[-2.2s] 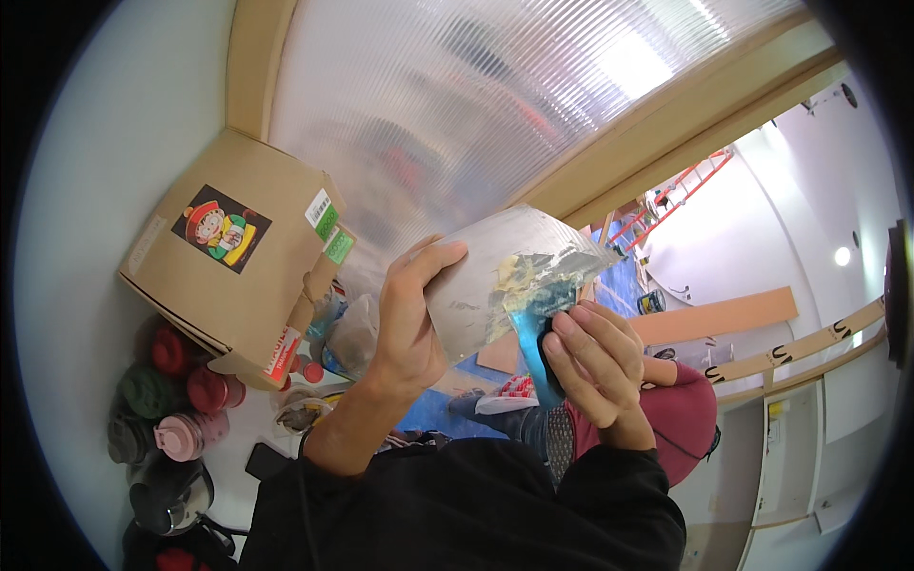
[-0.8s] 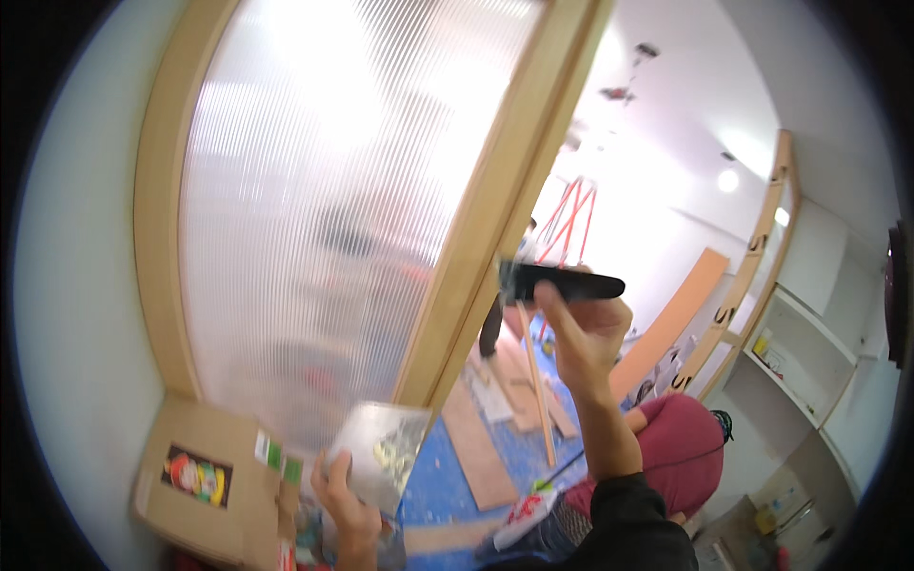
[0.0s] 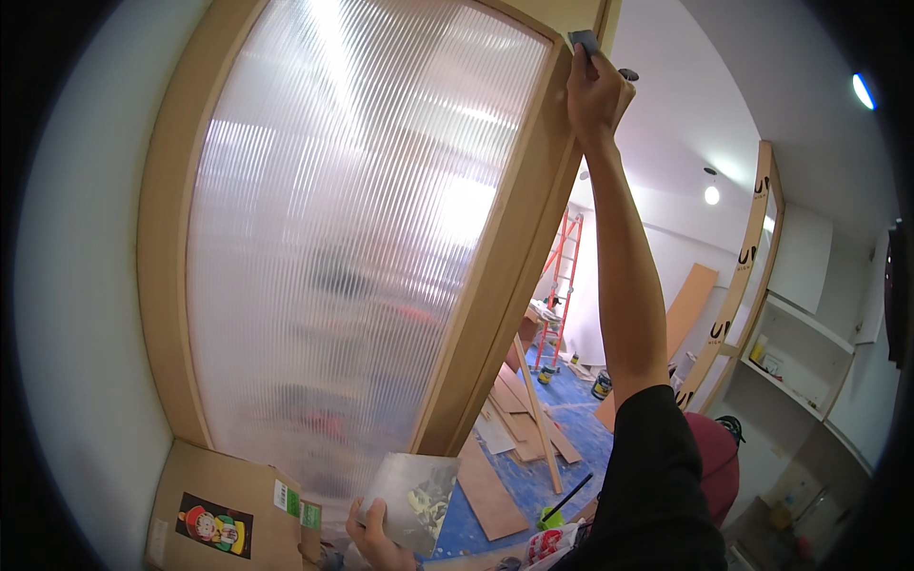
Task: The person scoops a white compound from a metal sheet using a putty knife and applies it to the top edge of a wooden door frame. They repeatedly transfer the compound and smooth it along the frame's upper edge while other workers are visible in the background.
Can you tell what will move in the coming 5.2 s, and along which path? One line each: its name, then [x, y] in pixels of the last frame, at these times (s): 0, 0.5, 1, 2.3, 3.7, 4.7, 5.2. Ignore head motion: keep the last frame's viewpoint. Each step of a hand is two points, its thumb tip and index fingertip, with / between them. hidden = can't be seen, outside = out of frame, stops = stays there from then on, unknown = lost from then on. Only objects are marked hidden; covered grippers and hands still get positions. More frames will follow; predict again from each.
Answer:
square metal sheet with putty: [414, 500] [418, 503] [415, 507] [423, 509] [426, 507] [433, 508] [437, 509]
blue putty knife: [586, 44] [575, 43] [605, 52] [565, 58] [587, 33] [585, 36] [583, 40]
left hand: [410, 524]/[371, 502] [412, 525]/[375, 505] [406, 527]/[370, 506] [416, 533]/[380, 512] [416, 530]/[382, 511] [427, 532]/[391, 513] [426, 532]/[393, 513]
right hand: [580, 52]/[578, 57] [570, 51]/[569, 55] [596, 58]/[592, 66] [566, 65]/[567, 51] [577, 43]/[578, 61] [582, 44]/[584, 41] [581, 50]/[580, 47]

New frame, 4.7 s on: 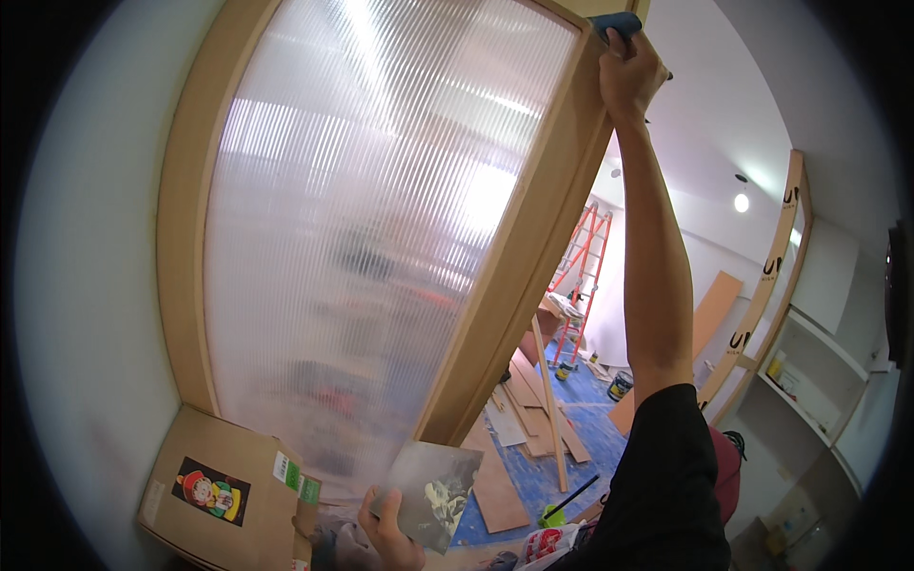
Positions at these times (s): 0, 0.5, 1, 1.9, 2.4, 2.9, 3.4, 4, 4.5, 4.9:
blue putty knife: [615, 26] [614, 30] [605, 32] [616, 29] [613, 23] [604, 21] [603, 25] [582, 41] [600, 37] [642, 31]
left hand: [423, 515]/[389, 494] [422, 516]/[390, 493] [413, 509]/[390, 489] [411, 516]/[388, 498] [414, 513]/[385, 492] [424, 520]/[391, 498] [415, 513]/[396, 494] [398, 510]/[384, 492] [417, 522]/[389, 500] [393, 510]/[378, 491]
right hand: [613, 34]/[615, 31] [612, 39]/[611, 36] [602, 38]/[600, 43] [613, 42]/[617, 46] [609, 35]/[610, 43] [602, 30]/[604, 33] [602, 32]/[603, 25] [597, 46]/[589, 22] [601, 38]/[596, 25] [630, 33]/[631, 33]

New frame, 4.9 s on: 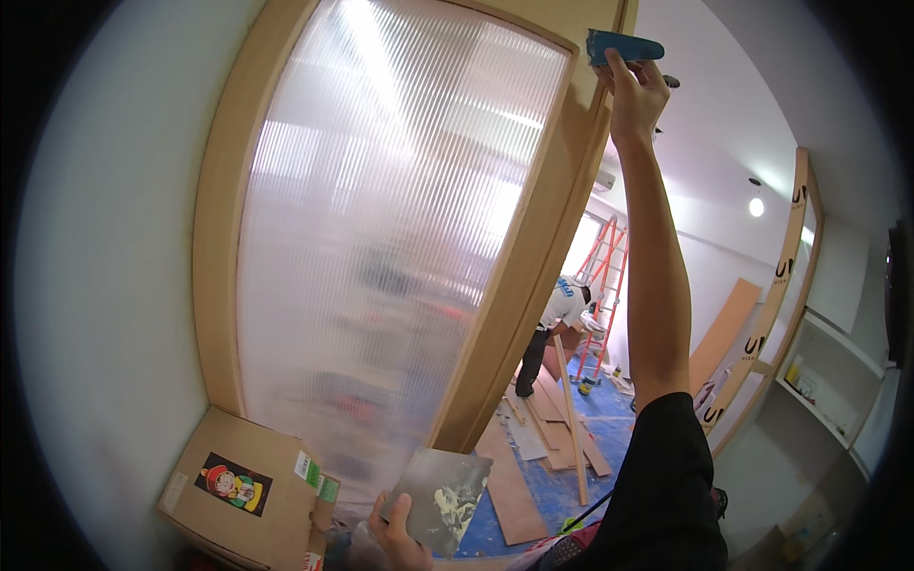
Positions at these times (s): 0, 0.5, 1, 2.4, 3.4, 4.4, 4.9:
square metal sheet with putty: [441, 498] [428, 476] [440, 482] [468, 488] [449, 457] [459, 424] [460, 419]
blue putty knife: [624, 49] [584, 155] [496, 487] [562, 473] [567, 24] [597, 22] [596, 22]
left hand: [403, 504]/[391, 488] [393, 496]/[382, 473] [422, 509]/[405, 483] [442, 480]/[438, 474] [421, 451]/[420, 442] [412, 441]/[409, 435] [412, 432]/[412, 439]
right hand: [613, 52]/[614, 51] [587, 182]/[584, 159] [495, 497]/[492, 493] [562, 476]/[561, 461] outside [591, 4]/[590, 4] [584, 4]/outside

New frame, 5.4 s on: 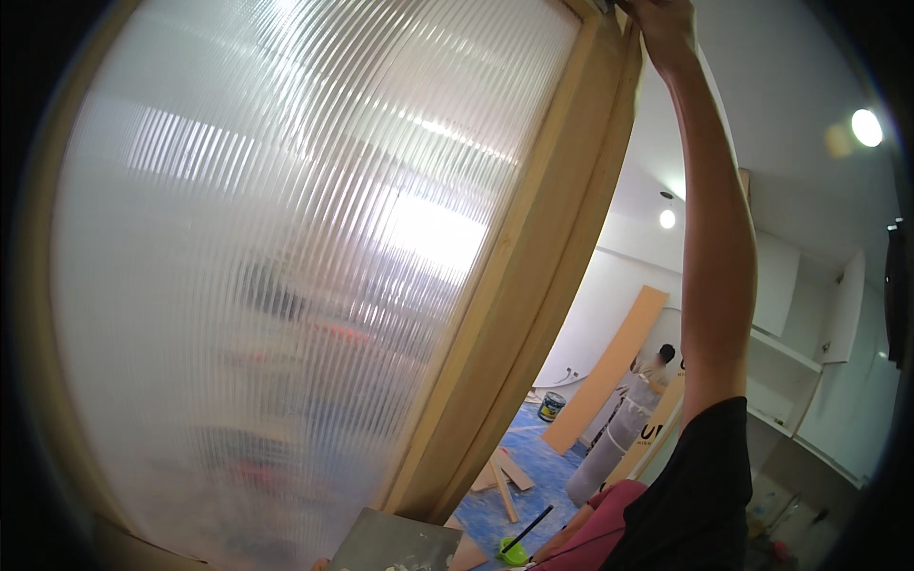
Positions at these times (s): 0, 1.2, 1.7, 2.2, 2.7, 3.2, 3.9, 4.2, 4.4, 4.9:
square metal sheet with putty: [396, 545] outside outside outside outside outside outside outside outside outside
blue putty knife: [606, 6] outside [686, 47] [671, 20] [698, 8] outside outside outside outside [712, 37]
left hand: outside/[340, 570] outside outside outside outside outside outside outside outside outside
right hand: outside outside [686, 59]/[703, 42] [680, 43]/[697, 30] [711, 7]/outside outside outside outside outside [723, 40]/[719, 40]

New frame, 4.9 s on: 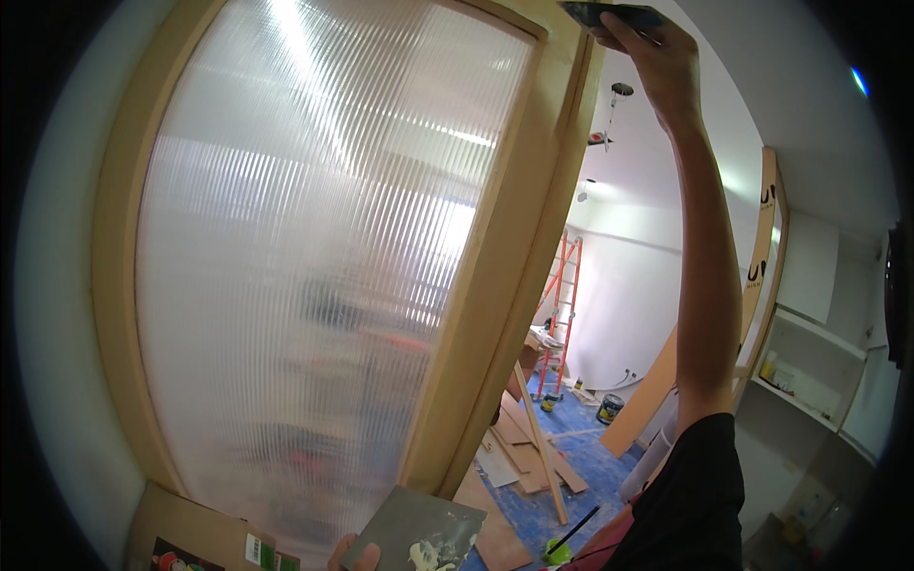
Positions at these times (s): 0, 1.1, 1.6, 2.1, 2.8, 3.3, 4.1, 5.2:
square metal sheet with putty: [418, 535] [412, 542] [418, 519] [421, 521] [414, 525] [410, 527] [389, 483] [387, 507]
blue putty knife: [607, 16] [622, 41] [588, 123] [579, 59] [561, 35] [602, 31] [525, 458] [590, 60]
left hand: [374, 553]/[361, 539] [367, 542]/[361, 528] [383, 534]/[371, 522] [410, 540]/[362, 517] [359, 537]/[363, 519] [392, 548]/[359, 534] [342, 504]/[348, 491] [347, 520]/[350, 508]
right hand: [615, 14]/[617, 15] [639, 47]/[640, 39] [621, 150]/[619, 136] [604, 70]/[593, 54] [593, 35]/[579, 23] [611, 25]/[613, 15] [547, 460]/[534, 448] [601, 53]/[603, 52]

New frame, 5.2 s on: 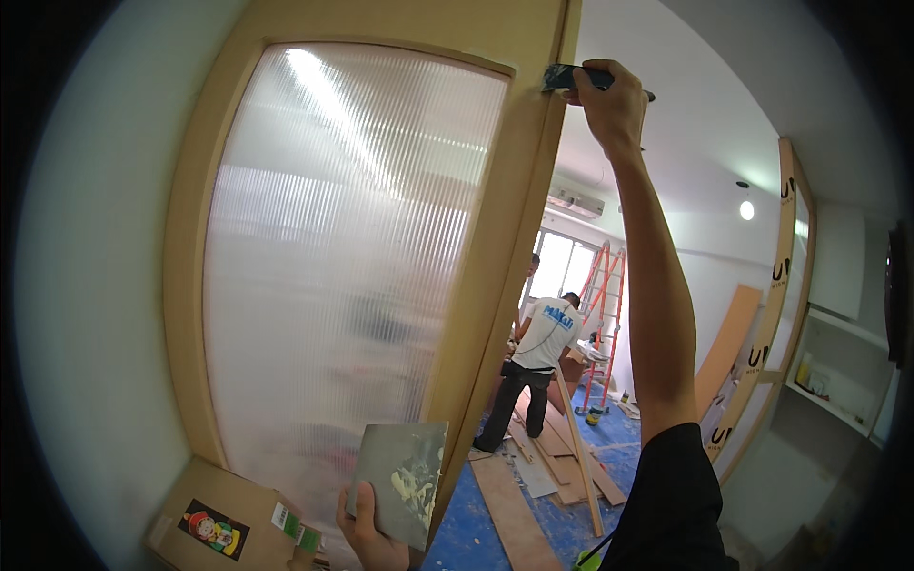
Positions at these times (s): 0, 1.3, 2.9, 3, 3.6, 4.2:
blue putty knife: [577, 79] [544, 40] [537, 55] [537, 58] [538, 50] [522, 46]
right hand: [584, 71]/[589, 68] [562, 24]/[567, 14] [544, 64]/[550, 54] [545, 65]/[551, 55] [545, 55]/[553, 45] [526, 50]/[533, 36]

